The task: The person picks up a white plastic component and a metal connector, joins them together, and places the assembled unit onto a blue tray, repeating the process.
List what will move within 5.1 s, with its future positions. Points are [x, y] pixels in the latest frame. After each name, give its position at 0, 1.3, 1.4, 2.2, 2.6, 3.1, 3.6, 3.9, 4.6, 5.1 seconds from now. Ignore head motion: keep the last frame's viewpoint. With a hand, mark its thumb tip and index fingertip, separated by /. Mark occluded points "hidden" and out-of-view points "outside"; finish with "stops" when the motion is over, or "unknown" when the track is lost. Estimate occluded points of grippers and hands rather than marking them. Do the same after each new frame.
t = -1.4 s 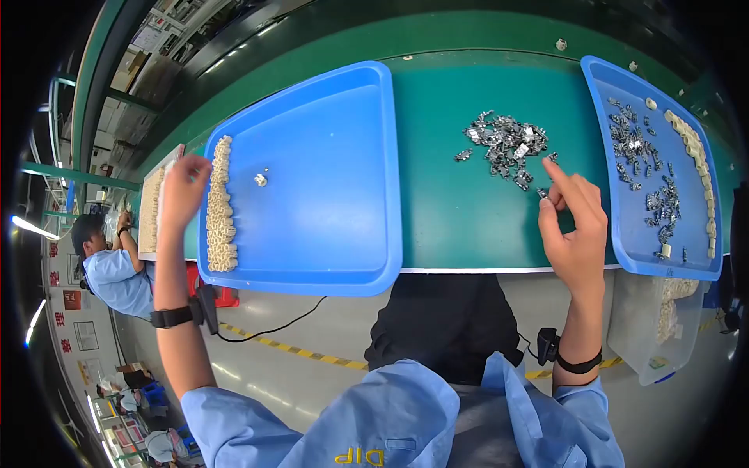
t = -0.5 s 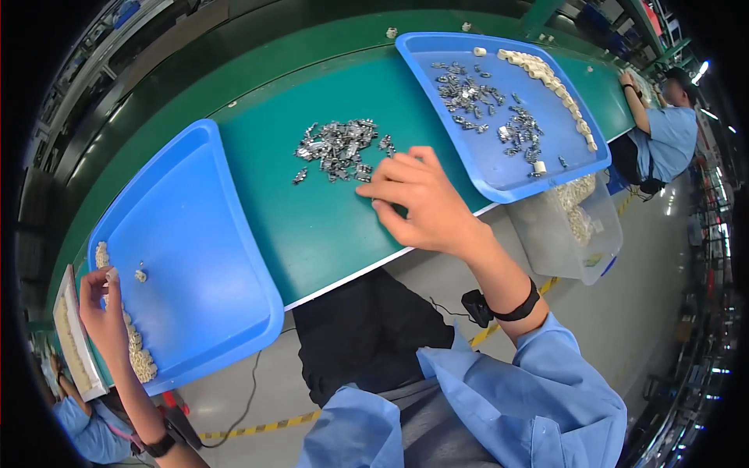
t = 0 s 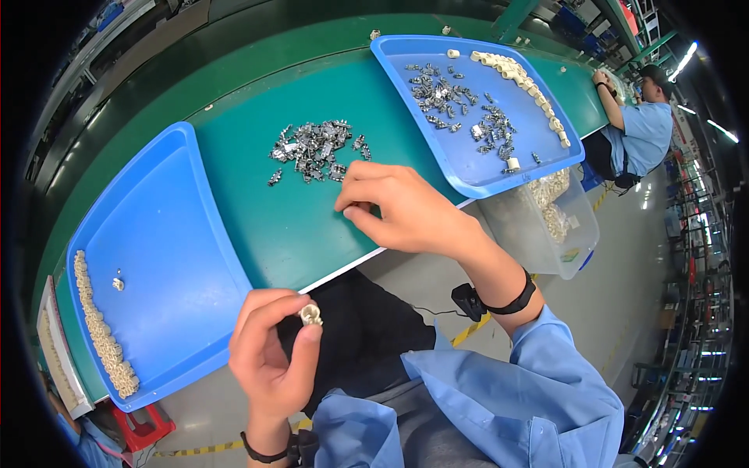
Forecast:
white plastic socket: [310, 315] [324, 312] [322, 317] [329, 336] [339, 346] [347, 353] [311, 332] [283, 313] [289, 46] [292, 49]
small metal connector: hidden [338, 278] [336, 296] [333, 334] [343, 341] [351, 349] [312, 323] [289, 307] [283, 49] [287, 51]
left hand: [312, 327]/[303, 300] [327, 320]/[316, 298] [325, 326]/[318, 302] [335, 346]/[327, 317] [347, 354]/[337, 326] [351, 363]/[345, 332] [351, 361]/[342, 328] [293, 336]/[286, 291] [282, 53]/[281, 45] [287, 56]/[285, 39]
right hand: [359, 212]/[344, 207] [351, 265]/[349, 265] [359, 289]/[355, 292] [354, 333]/[337, 340] [368, 336]/[353, 343] [377, 347]/[365, 349] [368, 352]/[348, 353] [347, 245]/[324, 210] [352, 198]/[345, 187] [354, 190]/[351, 175]

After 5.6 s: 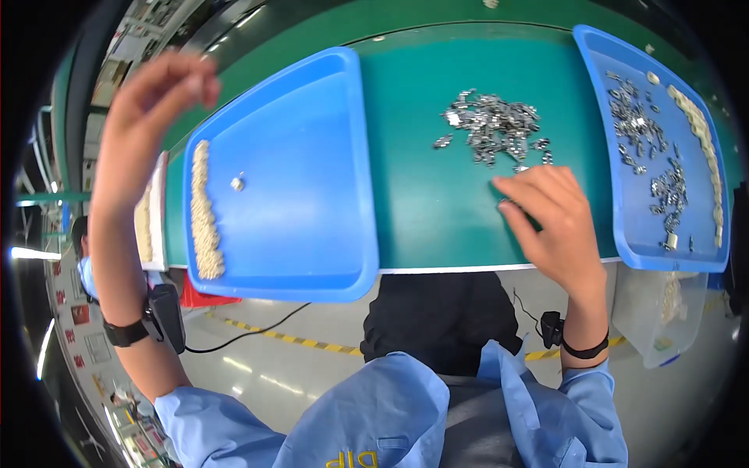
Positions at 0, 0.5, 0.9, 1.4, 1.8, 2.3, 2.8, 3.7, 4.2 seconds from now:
white plastic socket: hidden hidden [197, 209] [236, 217] [402, 301] [423, 335] [435, 321] [447, 331] [451, 334]
small metal connector: hidden [507, 202] [506, 205] [517, 203] [459, 319] [431, 348] [438, 345] [451, 339] [449, 342]
left hand: [200, 80]/[213, 68] [205, 207]/[194, 213] [207, 205]/[198, 204] [244, 216]/[237, 205] [396, 286]/[383, 268] [436, 320]/[409, 316] [438, 317]/[423, 313] [447, 318]/[436, 306] [451, 328]/[427, 308]
right hand: [506, 211]/[501, 201] [524, 206]/[520, 198] [526, 211]/[518, 204] [529, 213]/[524, 200] [485, 322]/[473, 309] [461, 355]/[453, 353] [455, 342]/[453, 339] [468, 346]/[463, 342] [467, 348]/[462, 346]

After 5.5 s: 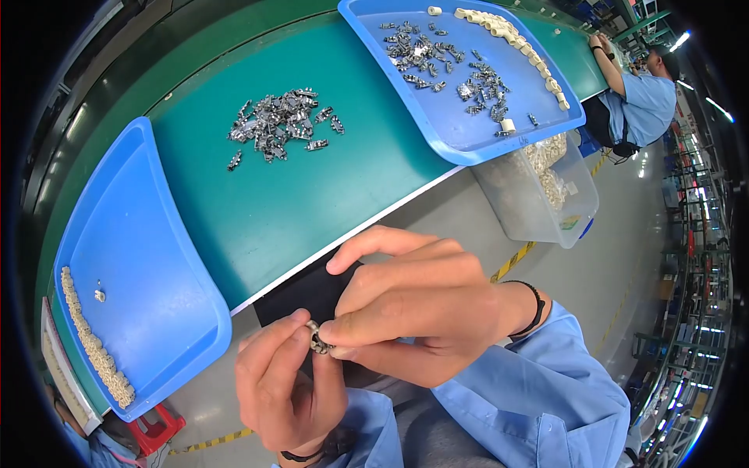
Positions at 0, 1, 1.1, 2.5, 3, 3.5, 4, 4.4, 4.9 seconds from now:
white plastic socket: [315, 336] [271, 289] [262, 263] outside stops
small metal connector: [321, 345] [266, 292] [251, 273] hidden hidden hidden hidden hidden hidden
white plastic socket: hidden hidden hidden hidden [92, 353] [95, 340] [293, 323] [307, 339] [316, 344]
small metal connector: hidden hidden hidden hidden [339, 158] [322, 180] [328, 265] [326, 346] [320, 345]
left hand: [321, 334]/[300, 325] [282, 303]/[260, 278] [263, 282]/[245, 252] [56, 308]/[56, 304] [100, 342]/[94, 347] [105, 344]/[96, 337] [298, 328]/[267, 308] [318, 334]/[282, 328] [326, 333]/[296, 336]
right hand: [337, 344]/[326, 337] [335, 275]/[310, 251] [333, 244]/[311, 212] [328, 162]/[316, 134] [345, 165]/[344, 158] [331, 195]/[324, 184] [346, 264]/[321, 254] [348, 345]/[334, 345] [344, 347]/[329, 349]

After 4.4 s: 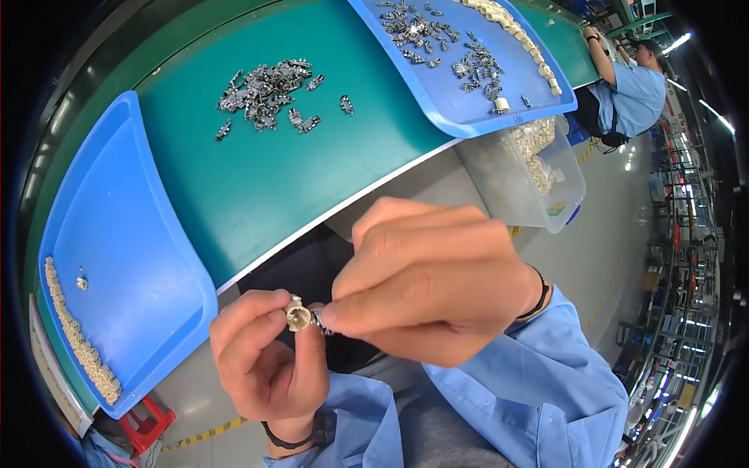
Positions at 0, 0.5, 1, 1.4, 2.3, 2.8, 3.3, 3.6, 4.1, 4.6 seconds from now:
white plastic socket: [298, 316] [308, 321] [297, 303] [138, 187] outside stops
small metal connector: [321, 321] [314, 321] [213, 258] [150, 205] outside hidden hidden hidden hidden hidden
white plastic socket: hidden hidden hidden hidden hidden hidden [74, 340] [71, 337] [68, 350] [206, 309]
small metal connector: hidden hidden hidden hidden hidden [323, 143] [322, 139] [322, 140] [316, 141] [307, 199]
left hand: [310, 311]/[271, 303] [318, 309]/[288, 310] [319, 310]/[283, 310] [163, 207]/[140, 187] outside unknown
right hand: [345, 319]/[332, 317] [341, 321]/[326, 322] [334, 335]/[302, 315] [319, 144]/[307, 104] [322, 146]/[317, 134] [336, 147]/[331, 138] [336, 139]/[330, 132] [337, 137]/[329, 131] [335, 137]/[326, 130] [325, 189]/[310, 186]

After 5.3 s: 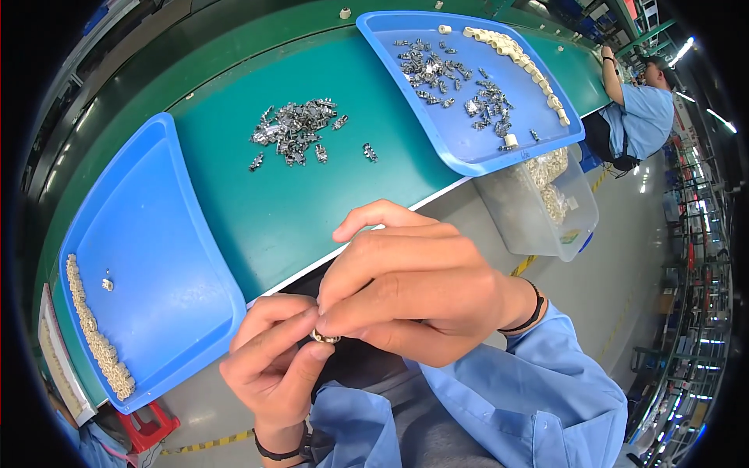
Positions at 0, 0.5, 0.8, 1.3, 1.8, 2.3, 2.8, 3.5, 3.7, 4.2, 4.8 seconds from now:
white plastic socket: [323, 336] [331, 341] [338, 342] [278, 197] [244, 38] [296, 28] [327, 20] stops
small metal connector: [329, 337] hidden hidden hidden [230, 55] [291, 34] hidden hidden hidden hidden hidden
white plastic socket: hidden hidden hidden hidden hidden hidden hidden hidden [92, 323] [94, 334] [315, 307]
small metal connector: [370, 152] [370, 152] [370, 152] [370, 152] [372, 139] [364, 151] [357, 163] [350, 163] [349, 167] [352, 171] [345, 194]
left hand: [332, 346]/[310, 309] [347, 349]/[330, 313] [355, 352]/[337, 316] [348, 347]/[313, 303] [228, 65]/[227, 51] [292, 40]/[289, 31] [120, 61]/[127, 47] [95, 331]/[91, 328] [95, 326]/[91, 324] [100, 323]/[96, 321] [322, 312]/[308, 288]
right hand: [349, 328]/[334, 327] [363, 325]/[348, 333] [369, 326]/[355, 335] [353, 340]/[333, 333] [365, 178]/[352, 149] [375, 180]/[359, 163] [375, 172]/[366, 164] [369, 166]/[366, 159] [373, 170]/[366, 162] [360, 183]/[347, 171] [366, 204]/[353, 196]

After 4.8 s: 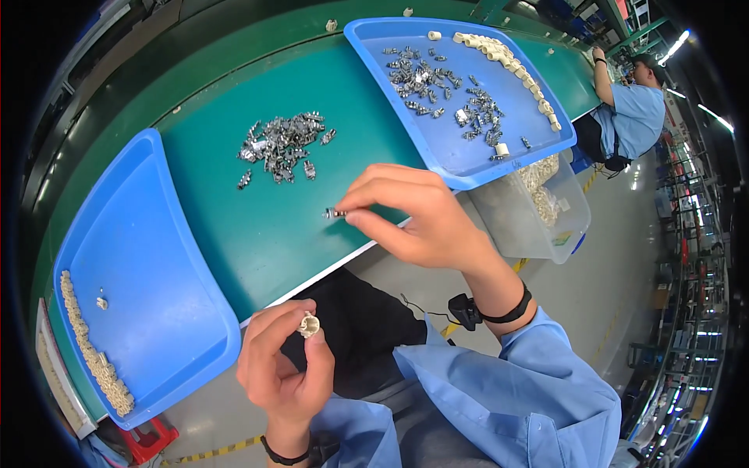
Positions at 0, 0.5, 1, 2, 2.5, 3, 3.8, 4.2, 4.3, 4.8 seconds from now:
white plastic socket: [309, 325] [318, 340] [325, 346] [314, 328] [189, 72] [243, 46] [264, 38] stops
small metal connector: [335, 214] [314, 343] [317, 347] [316, 336] [188, 73] hidden hidden hidden hidden hidden
small metal connector: hidden hidden hidden hidden hidden hidden [321, 162] [324, 158] [322, 157] [305, 169]
left hand: [316, 330]/[301, 308] [326, 340]/[298, 329] [333, 343]/[307, 337] [327, 337]/[302, 323] [182, 90]/[178, 75] [239, 51]/[233, 45] [54, 264]/[51, 255] [102, 354]/[96, 355] [103, 356]/[98, 359] [92, 345]/[88, 340]
right hand: [357, 221]/[344, 213] [353, 339]/[337, 344] [357, 345]/[345, 346] [345, 360]/[317, 346] [325, 183]/[312, 162] [334, 183]/[318, 166] [336, 175]/[323, 162] [334, 163]/[328, 150] [333, 162]/[328, 150] [322, 173]/[317, 165]

